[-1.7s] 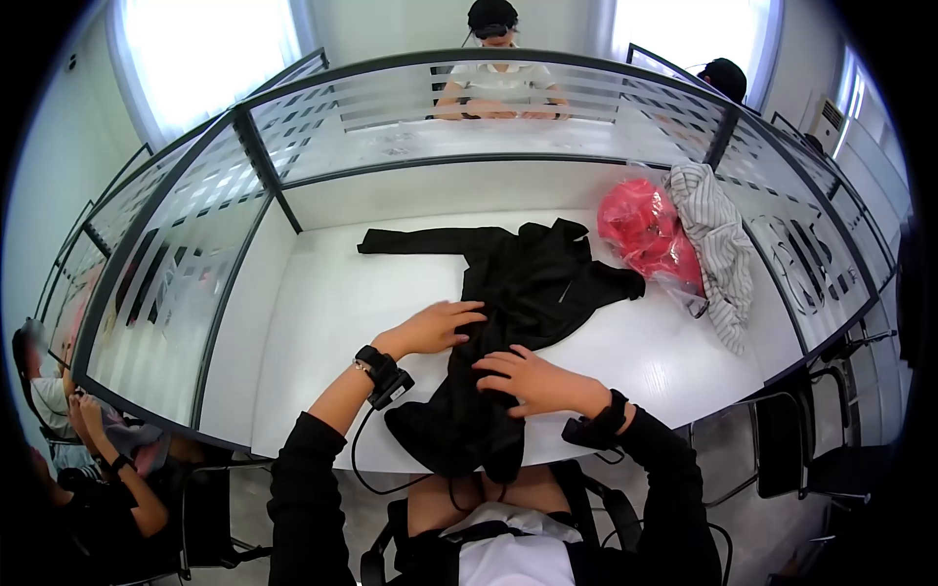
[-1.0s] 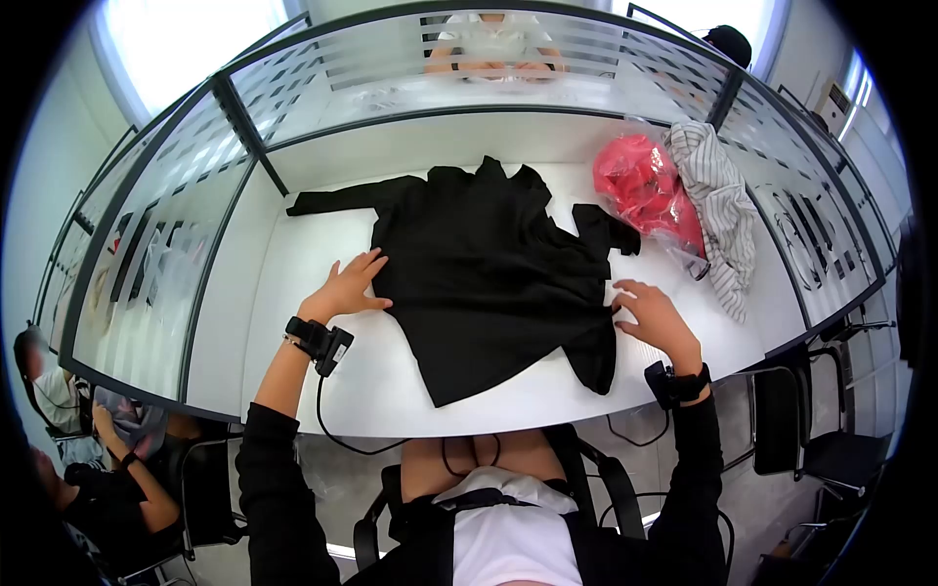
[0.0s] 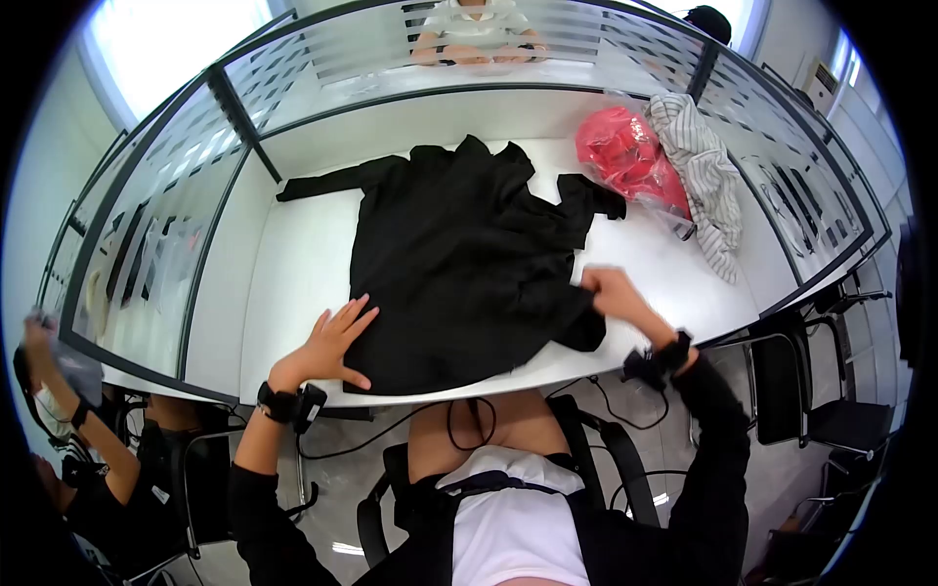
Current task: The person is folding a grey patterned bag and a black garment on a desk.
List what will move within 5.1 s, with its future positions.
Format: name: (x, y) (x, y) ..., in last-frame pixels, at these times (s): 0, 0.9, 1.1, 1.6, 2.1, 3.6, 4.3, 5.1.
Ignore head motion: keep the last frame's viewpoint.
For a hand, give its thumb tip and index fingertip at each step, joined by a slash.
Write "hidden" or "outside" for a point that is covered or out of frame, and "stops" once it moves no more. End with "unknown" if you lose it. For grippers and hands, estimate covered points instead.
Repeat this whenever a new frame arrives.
black long-sleeved shirt: (460, 267) (481, 279) (482, 274) (481, 252) (520, 242) (480, 269) (481, 259) (462, 245)
grey bag with pink flower pattern: hidden hidden hidden hidden (290, 298) (548, 64) (694, 121) (694, 121)
left hand: (369, 391)/(374, 312) (379, 305)/(393, 261) (398, 269)/(413, 217) (392, 255)/(383, 212) (412, 189)/(419, 167) (385, 209)/(386, 185) (393, 233)/(369, 199) (363, 220)/(366, 199)
right hand: (588, 295)/(590, 292) (564, 233)/(558, 226) (550, 240)/(544, 211) (567, 189)/(568, 175) (475, 194)/(470, 164) (722, 15)/outside (580, 203)/(581, 189) (580, 178)/(581, 175)

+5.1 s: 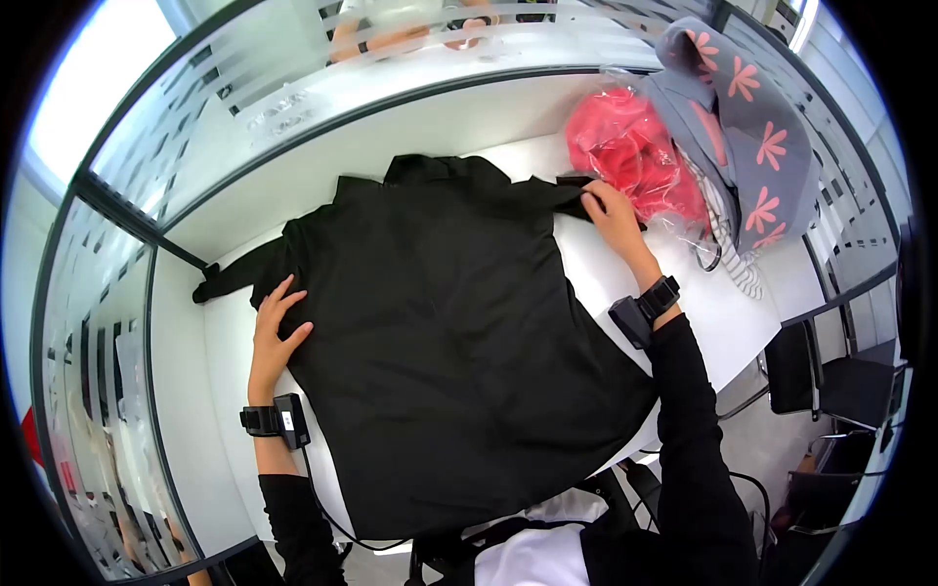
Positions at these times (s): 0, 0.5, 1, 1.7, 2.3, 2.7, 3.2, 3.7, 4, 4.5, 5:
black long-sleeved shirt: (447, 337) (442, 348) (447, 358) (436, 372) (440, 405) (444, 373) (438, 360) (432, 353) (437, 348) (442, 350) (444, 351)
left hand: (310, 327)/(305, 296) (301, 318)/(300, 298) (298, 320)/(298, 301) (293, 319)/(295, 302) (296, 318)/(297, 301) (332, 354)/(331, 313) (380, 357)/(366, 354) (372, 345)/(355, 358) (369, 336)/(364, 348) (362, 327)/(362, 343) (357, 326)/(362, 341)
right hand: (584, 200)/(583, 194) (592, 170)/(594, 170) (634, 82)/(641, 82) (624, 113)/(628, 122) (384, 441)/(369, 342) (485, 296)/(464, 252) (519, 262)/(518, 254) (512, 270)/(512, 261) (502, 268)/(516, 258) stops

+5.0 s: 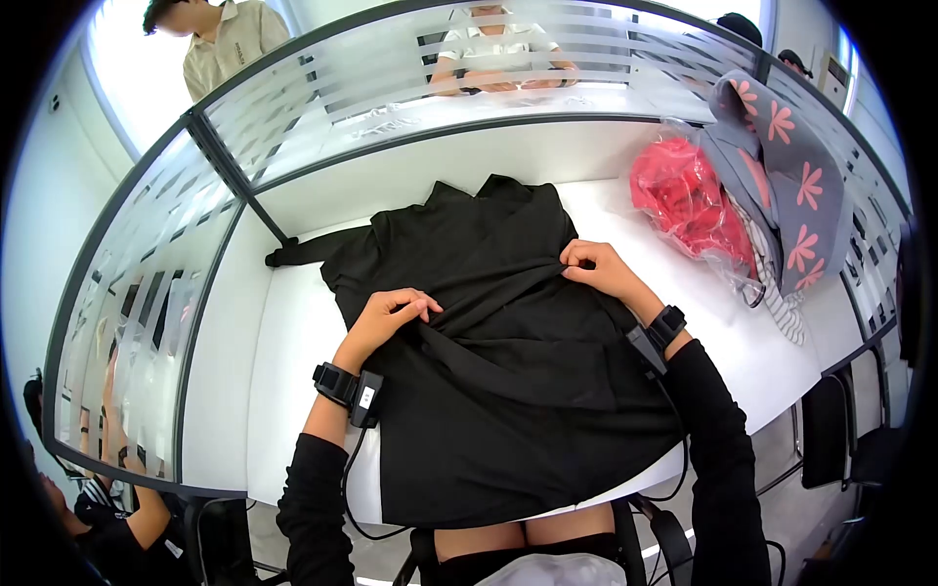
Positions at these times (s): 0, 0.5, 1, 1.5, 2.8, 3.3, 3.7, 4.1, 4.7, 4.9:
left hand: (424, 301)/(424, 319) (425, 303)/(423, 321) (433, 325)/(422, 326) (434, 329)/(423, 334) (343, 281)/(337, 253) (330, 274)/(329, 265) (341, 279)/(332, 244) (333, 270)/(322, 248) (316, 263)/(304, 246) (307, 252)/(291, 235)
right hand: (565, 274)/(578, 273) (566, 274)/(579, 273) (563, 281)/(580, 272) (576, 270)/(576, 264) (579, 272)/(583, 262) (604, 263)/(594, 252) (600, 264)/(582, 255) stops

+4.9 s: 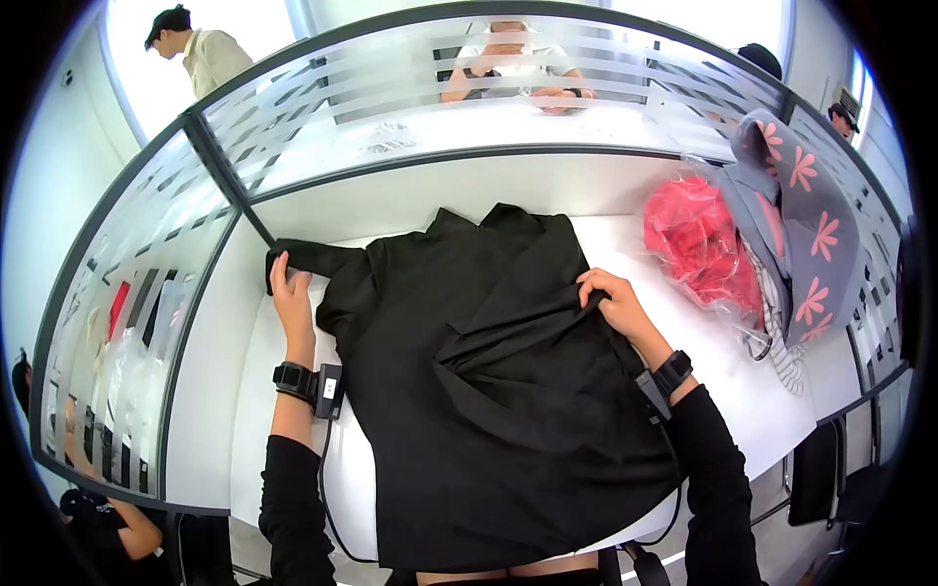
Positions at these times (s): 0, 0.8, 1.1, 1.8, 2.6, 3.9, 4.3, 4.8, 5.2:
black long-sleeved shirt: (495, 378) (504, 388) (502, 386) (507, 390) (488, 386) (496, 388) (499, 382) (503, 400) (489, 386)
left hand: (300, 273)/(286, 252) (359, 338)/(355, 298) (346, 324)/(358, 305) (378, 342)/(400, 325) (348, 325)/(355, 305) (377, 276)/(379, 258) (401, 242)/(397, 200) (401, 389)/(401, 336) (355, 378)/(361, 350)
right hand: (606, 308)/(586, 301) (585, 316)/(575, 298) (598, 306)/(579, 285) (588, 406)/(577, 373) (689, 264)/(685, 248) (711, 369)/(707, 346) (722, 396)/(709, 371) (745, 486)/(733, 467) (620, 450)/(572, 359)

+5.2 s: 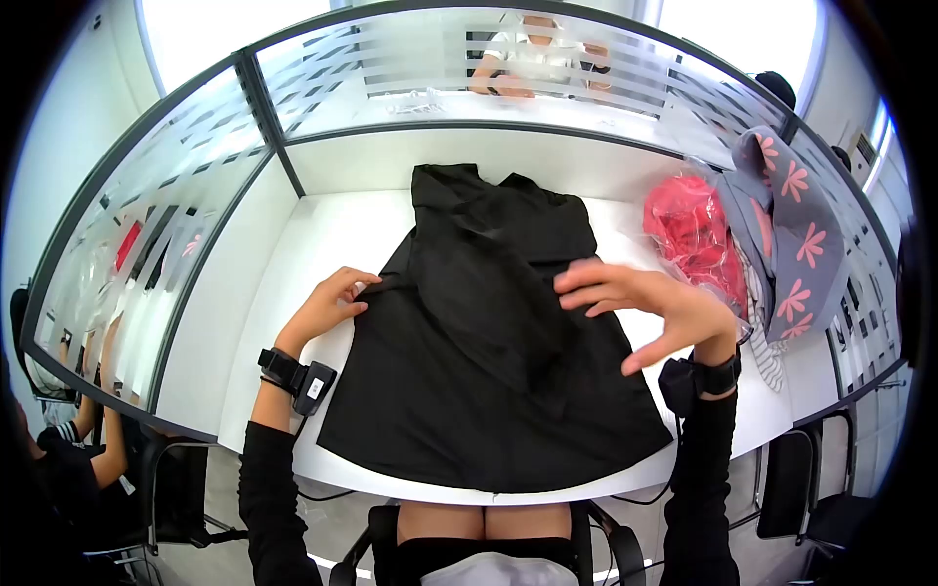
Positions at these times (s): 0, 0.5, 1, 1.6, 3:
black long-sleeved shirt: (491, 330) (489, 329) (486, 333) (490, 333) (532, 335)
left hand: (367, 308)/(377, 282) (354, 310)/(358, 303) (363, 312)/(365, 282) (380, 292)/(387, 281) (438, 232)/(450, 230)
right hand: (616, 361)/(580, 269) (600, 272)/(592, 264) (586, 286)/(587, 255) (597, 279)/(592, 262) (631, 285)/(628, 271)

